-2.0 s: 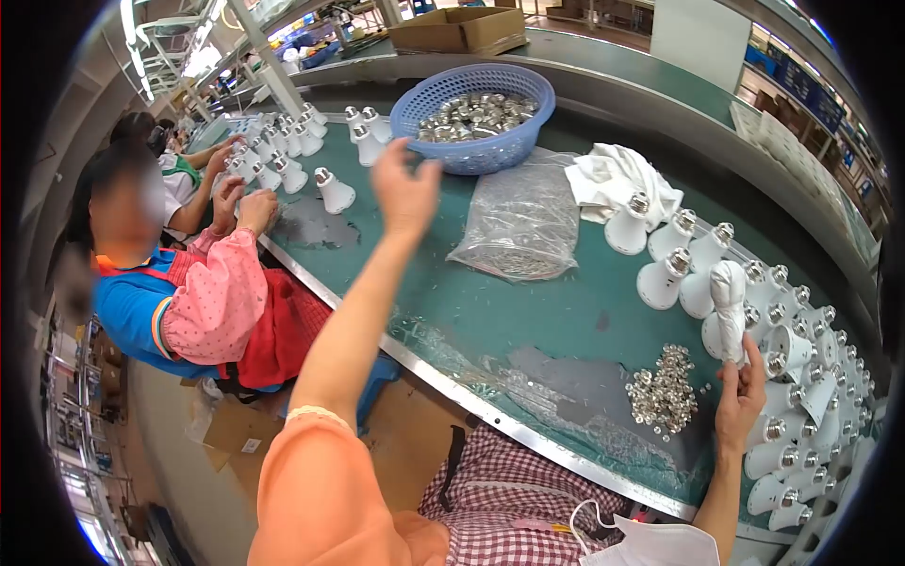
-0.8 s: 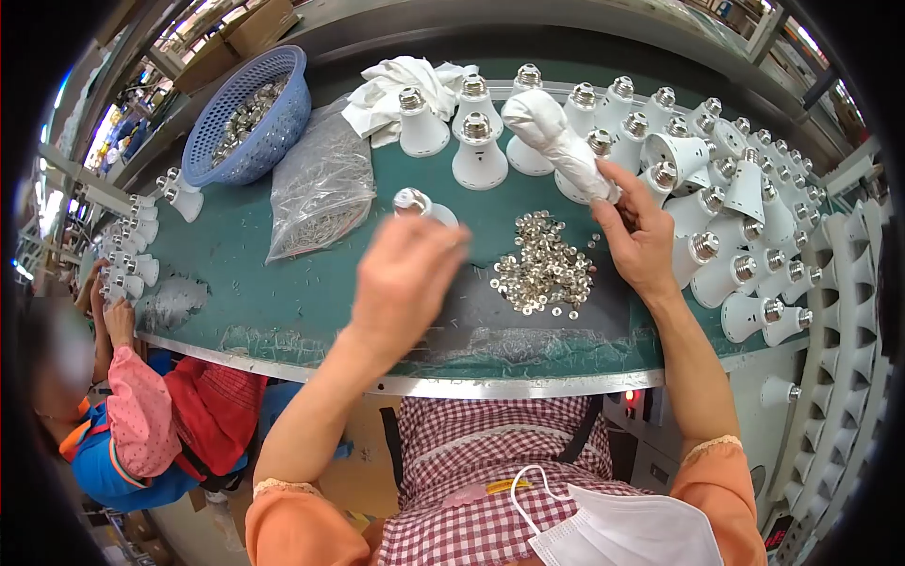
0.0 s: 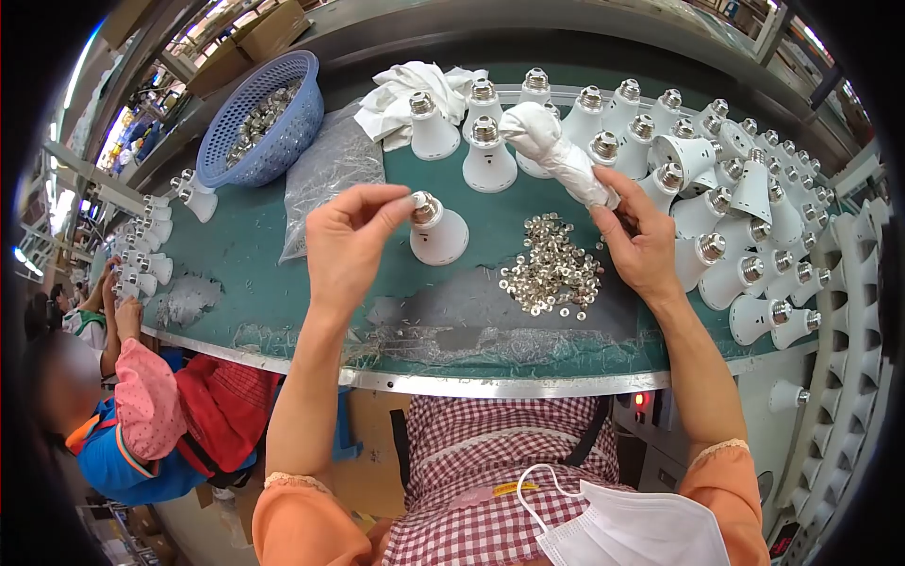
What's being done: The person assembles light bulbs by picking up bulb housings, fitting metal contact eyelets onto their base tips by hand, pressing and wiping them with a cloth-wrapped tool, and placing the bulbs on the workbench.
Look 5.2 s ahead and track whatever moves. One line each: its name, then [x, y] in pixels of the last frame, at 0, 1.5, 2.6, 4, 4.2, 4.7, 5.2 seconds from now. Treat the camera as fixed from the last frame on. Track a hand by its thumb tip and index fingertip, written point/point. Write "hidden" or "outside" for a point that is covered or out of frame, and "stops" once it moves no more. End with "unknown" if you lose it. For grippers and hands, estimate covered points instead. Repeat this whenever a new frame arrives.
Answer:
cloth-wrapped tool: [560, 156] [520, 163] [548, 150] [578, 153] [571, 157] [540, 191] [538, 204]
white bulb housing: [437, 232] [435, 235] [424, 185] [440, 149] stops
white bulb housing: hidden hidden hidden [208, 220] [344, 265] [452, 264] [452, 264]
left hand: [407, 205]/[408, 194] [422, 197]/[433, 197] [427, 182]/[411, 154] [192, 220]/[184, 217] [326, 268]/[305, 234] [344, 228]/[344, 213] [345, 212]/[336, 210]
right hand: [596, 211]/[599, 172] [575, 219]/[571, 170] [584, 207]/[584, 168] [614, 211]/[615, 168] [611, 208]/[609, 169] [584, 232]/[583, 194] [582, 234]/[584, 204]

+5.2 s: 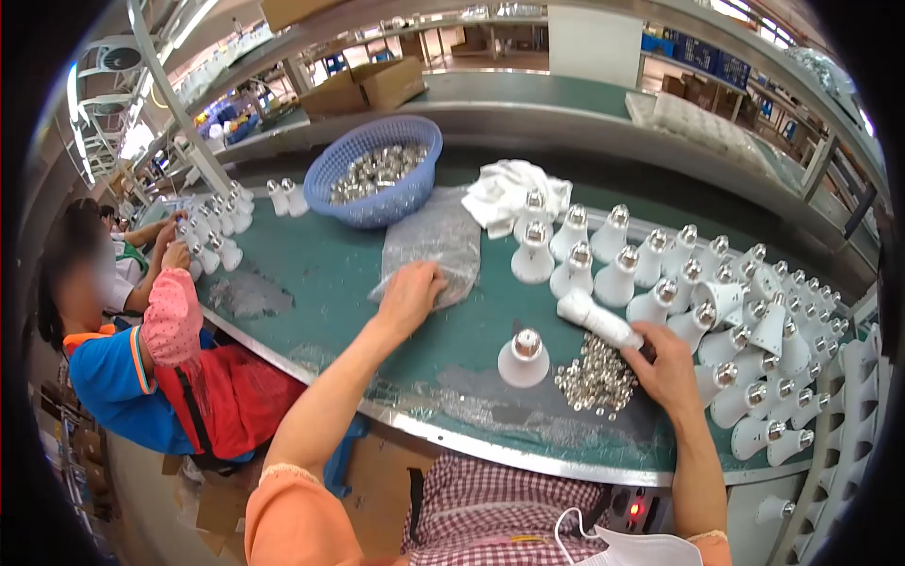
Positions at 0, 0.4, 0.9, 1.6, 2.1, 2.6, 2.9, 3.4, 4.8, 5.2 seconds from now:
left hand: [441, 283]/[434, 279] [525, 344]/[532, 333] [592, 388]/[598, 363] [580, 400]/[590, 369] [563, 400]/[570, 381] [571, 390]/[577, 380] [570, 387]/[575, 378] [576, 386]/[582, 376] [568, 395]/[572, 374] [548, 392]/[549, 369]
right hand: [629, 351]/[636, 328] [614, 366]/[629, 345] [605, 390]/[612, 385] [592, 399]/[598, 396] [595, 379]/[594, 389] [593, 389]/[597, 384] [592, 388]/[598, 376] [599, 380]/[603, 374] [578, 384]/[575, 393] [558, 377]/[561, 383]

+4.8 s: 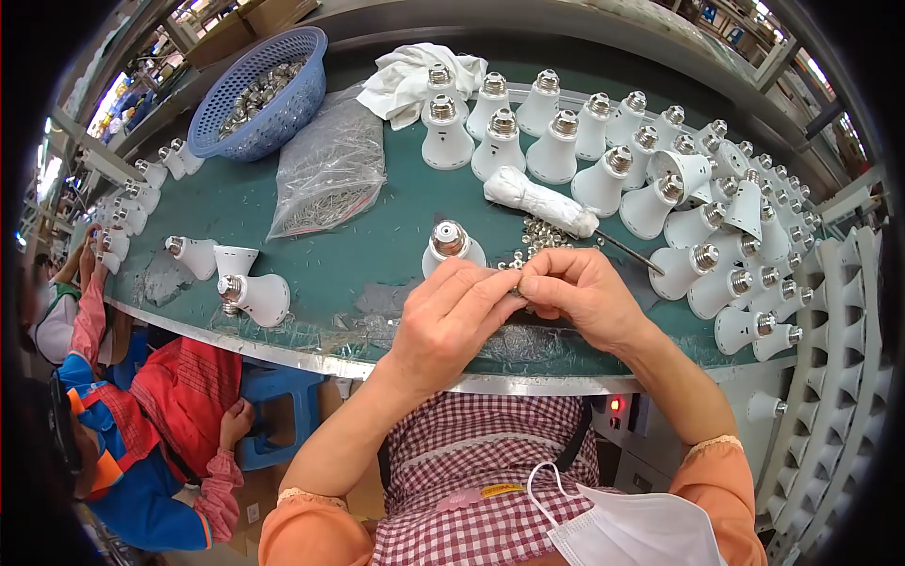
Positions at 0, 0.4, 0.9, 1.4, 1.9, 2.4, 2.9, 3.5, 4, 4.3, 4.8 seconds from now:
left hand: [513, 300]/[513, 272] [485, 300]/[478, 271] [457, 258]/[436, 219] [454, 257]/[436, 223] [450, 255]/[435, 224] [447, 237]/[452, 242] [449, 245]/[435, 218] [457, 248]/[439, 220] [457, 244]/[438, 219] [454, 249]/[440, 224] [448, 216]/[464, 219]
right hand: [524, 284]/[522, 296] [494, 278]/[500, 287] [458, 219]/[478, 225] [457, 221]/[471, 223] [459, 220]/[472, 224] [467, 232]/[472, 239] [476, 231]/[492, 233] [458, 220]/[481, 221] [460, 224]/[473, 218] [452, 225]/[470, 216] [517, 210]/[528, 208]

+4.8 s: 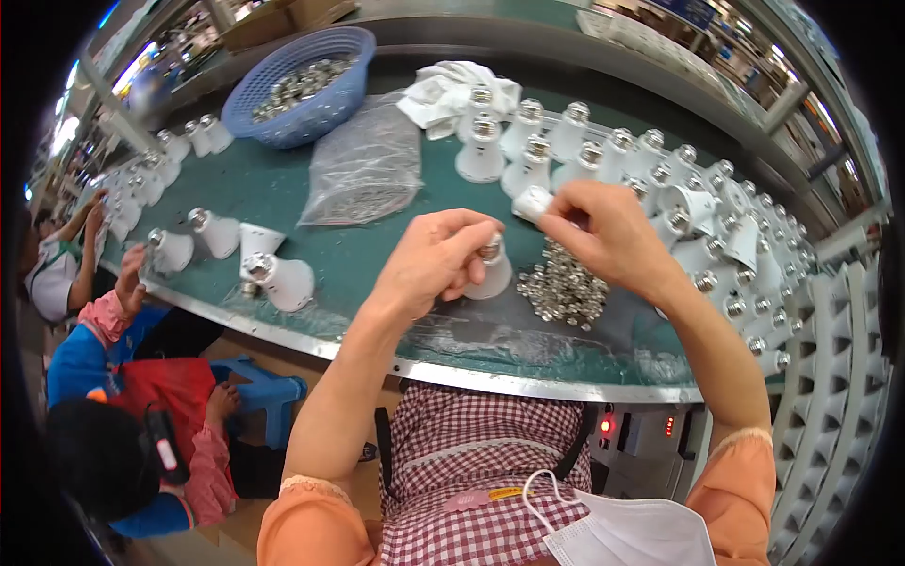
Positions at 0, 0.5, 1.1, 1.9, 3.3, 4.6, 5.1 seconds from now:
cloth-wrapped tool: [537, 207] [558, 221] [589, 195] [587, 201] [589, 206] [543, 211] [519, 233]
left hand: [490, 223]/[500, 229] [483, 231]/[490, 228] [542, 295]/[544, 279] [543, 287]/[548, 276] [488, 224]/[487, 222] [496, 273]/[481, 238] [493, 273]/[482, 238]
right hand: [552, 224]/[561, 224] [601, 259]/[602, 228] [615, 239]/[620, 218] [611, 247]/[619, 220] [602, 249]/[611, 225] [597, 284]/[589, 219] [592, 279]/[581, 219]

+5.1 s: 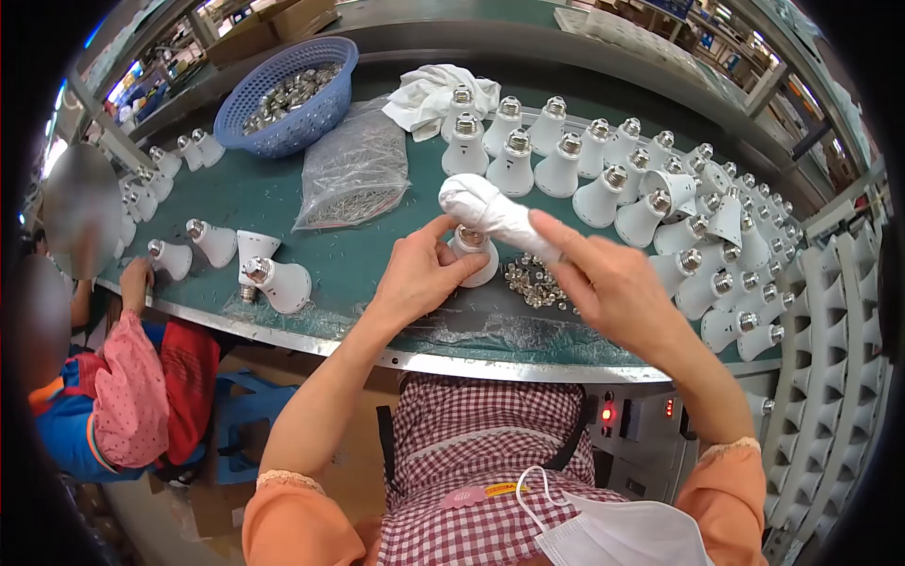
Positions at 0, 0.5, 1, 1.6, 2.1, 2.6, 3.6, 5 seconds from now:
cloth-wrapped tool: [501, 218] [471, 225] [466, 211] [568, 164] [566, 171] [560, 168] [558, 177] [523, 202]
white bulb housing: [474, 255] [490, 183] stops
white bulb housing: [280, 283] [280, 283] [288, 281] [461, 206] stops
left hand: [481, 262]/[469, 230] [415, 202]/[412, 167] [289, 264]/[247, 245] [500, 250]/[505, 229] [504, 268]/[513, 257] [442, 177]/[448, 165] [450, 172]/[448, 169] [456, 207]/[444, 169]
right hand: [574, 258]/[558, 201] [520, 258]/[500, 218] [510, 242]/[494, 207] [587, 217]/[595, 177] [588, 226]/[591, 187] [588, 228]/[592, 186] [584, 231]/[588, 190] [573, 242]/[558, 201]

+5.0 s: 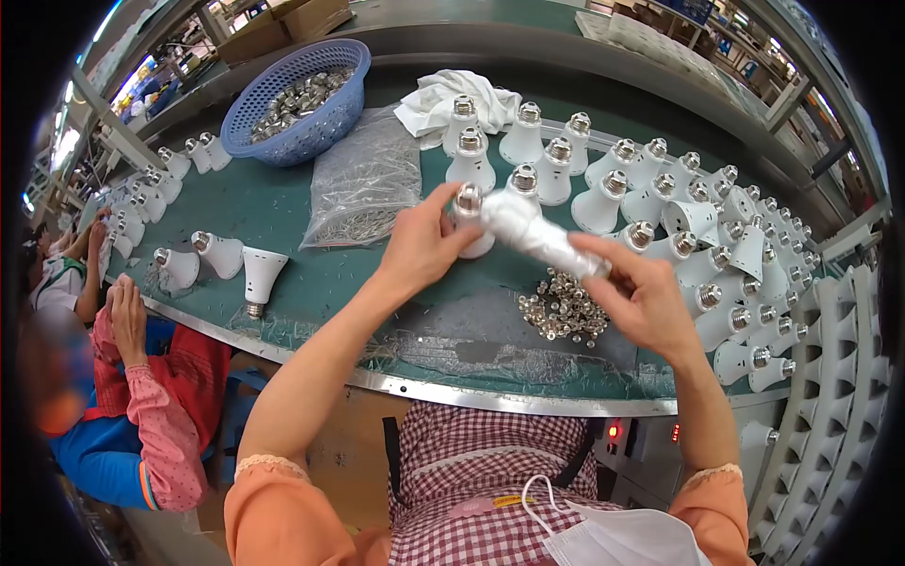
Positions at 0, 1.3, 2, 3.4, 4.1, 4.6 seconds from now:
cloth-wrapped tool: [543, 236] [597, 188] [585, 202] [548, 255] [544, 263] [544, 263]
white bulb housing: [471, 226] [473, 196] stops
left hand: [471, 232]/[460, 189] [524, 283]/[534, 262] [545, 286]/[542, 277] [372, 216]/[365, 211] [520, 342]/[527, 342] [521, 385]/[525, 374]
right hand: [593, 282]/[580, 237] [619, 253]/[625, 211] [607, 266]/[613, 222] [586, 289]/[587, 252] [542, 351]/[545, 331] [543, 376]/[552, 373]

